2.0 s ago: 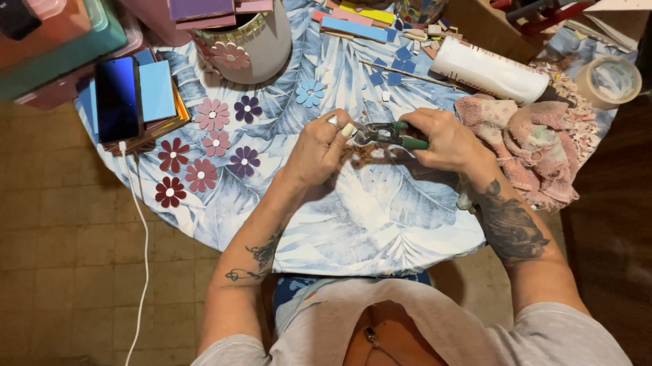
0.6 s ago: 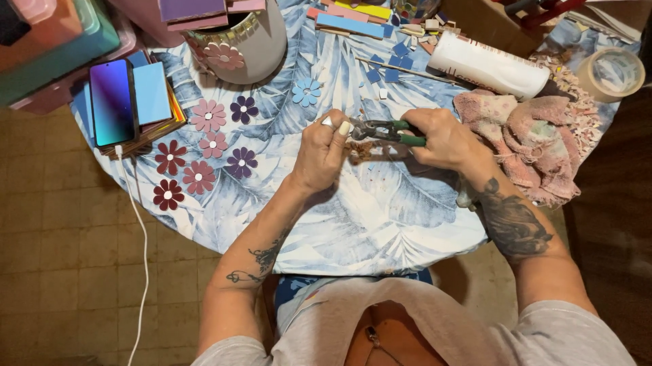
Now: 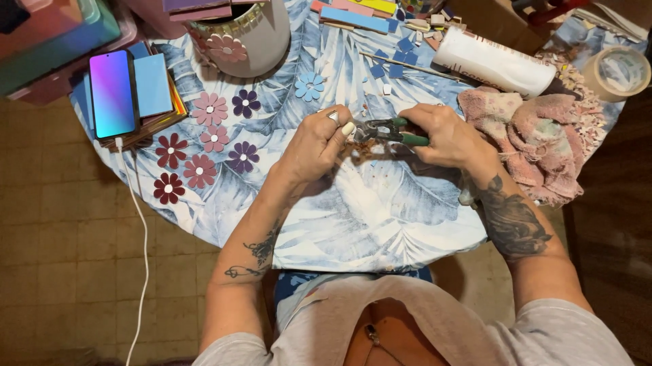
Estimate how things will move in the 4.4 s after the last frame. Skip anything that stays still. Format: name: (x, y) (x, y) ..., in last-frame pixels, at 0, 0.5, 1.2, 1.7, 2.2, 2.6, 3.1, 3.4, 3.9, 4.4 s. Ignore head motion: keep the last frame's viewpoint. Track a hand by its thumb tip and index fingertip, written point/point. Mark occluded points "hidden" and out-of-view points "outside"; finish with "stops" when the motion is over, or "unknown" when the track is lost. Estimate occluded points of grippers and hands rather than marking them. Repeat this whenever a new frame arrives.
green-handled tile nippers: (392, 129) (393, 131) (406, 107) (409, 102) (407, 101) (397, 166) stops
small round white tile: (357, 128) (356, 127) (360, 114) (360, 120) (362, 121) (334, 130) (335, 114) (327, 109) (340, 113) (368, 125)
left hand: (349, 125)/(346, 137) (347, 122)/(346, 139) (355, 117)/(355, 105) (350, 119)/(359, 104) (358, 127)/(365, 110) (325, 137)/(335, 120) (324, 134)/(333, 108) (319, 135)/(326, 104) (328, 138)/(336, 108) (363, 128)/(372, 145)
right hand: (405, 139)/(400, 121) (405, 135)/(414, 136) (418, 122)/(408, 105) (418, 118)/(412, 100) (419, 119)/(417, 93) (396, 185)/(404, 137) (338, 122)/(341, 111) (331, 111)/(334, 105) (343, 113)/(340, 102) (370, 125)/(368, 122)

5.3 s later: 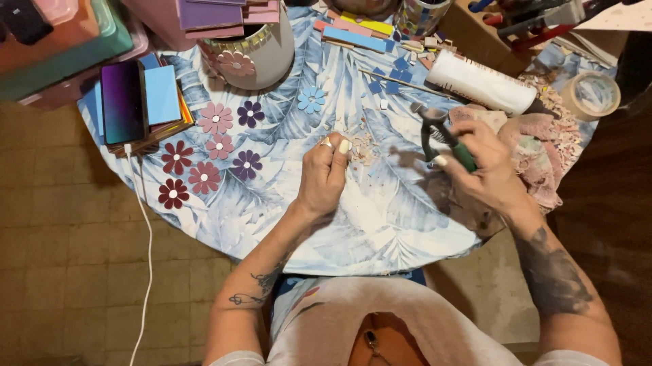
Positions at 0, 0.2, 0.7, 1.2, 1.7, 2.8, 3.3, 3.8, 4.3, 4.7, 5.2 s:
green-handled tile nippers: (440, 136) (413, 154) (404, 151) (400, 152) (402, 155) (403, 158) (398, 157) (397, 157) (398, 159) (399, 159) (402, 154)
left hand: (344, 143)/(349, 162) (349, 143)/(353, 163) (352, 141)/(354, 159) (357, 142)/(357, 158) (357, 146)/(360, 161) (361, 153)/(359, 164) (358, 143)/(360, 160) (358, 144)/(359, 161) (358, 146)/(359, 163) (355, 146)/(359, 165) (356, 147)/(365, 164)
right hand: (440, 159)/(453, 156) (417, 172)/(421, 138) (432, 169)/(412, 140) (428, 169)/(411, 139) (424, 166)/(414, 148) (432, 166)/(416, 152) (423, 173)/(409, 148) (419, 173)/(407, 151) (418, 170)/(407, 152) (417, 173)/(405, 154) (420, 172)/(414, 151)

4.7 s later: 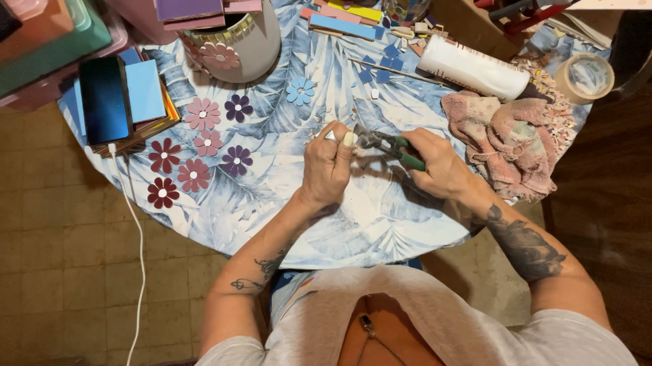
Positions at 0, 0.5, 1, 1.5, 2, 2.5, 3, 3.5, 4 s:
green-handled tile nippers: (392, 147) (395, 142) (405, 141) (420, 161) stops
small round white tile: (354, 137) (357, 136) (349, 140) (345, 140) (315, 130) (324, 89) (315, 89) (295, 87) (293, 86)
left hand: (344, 135)/(349, 155) (346, 136)/(355, 153) (342, 139)/(349, 157) (340, 142)/(344, 159) (310, 133)/(312, 151) (341, 157)/(337, 147) (344, 166)/(338, 161) stops
right hand: (409, 161)/(397, 142) (412, 160)/(406, 138) (410, 166)/(424, 125) (377, 154)/(374, 128) (317, 132)/(315, 126) (336, 89)/(336, 75) (320, 91)/(322, 82) (301, 88)/(301, 79) (299, 87)/(296, 79)

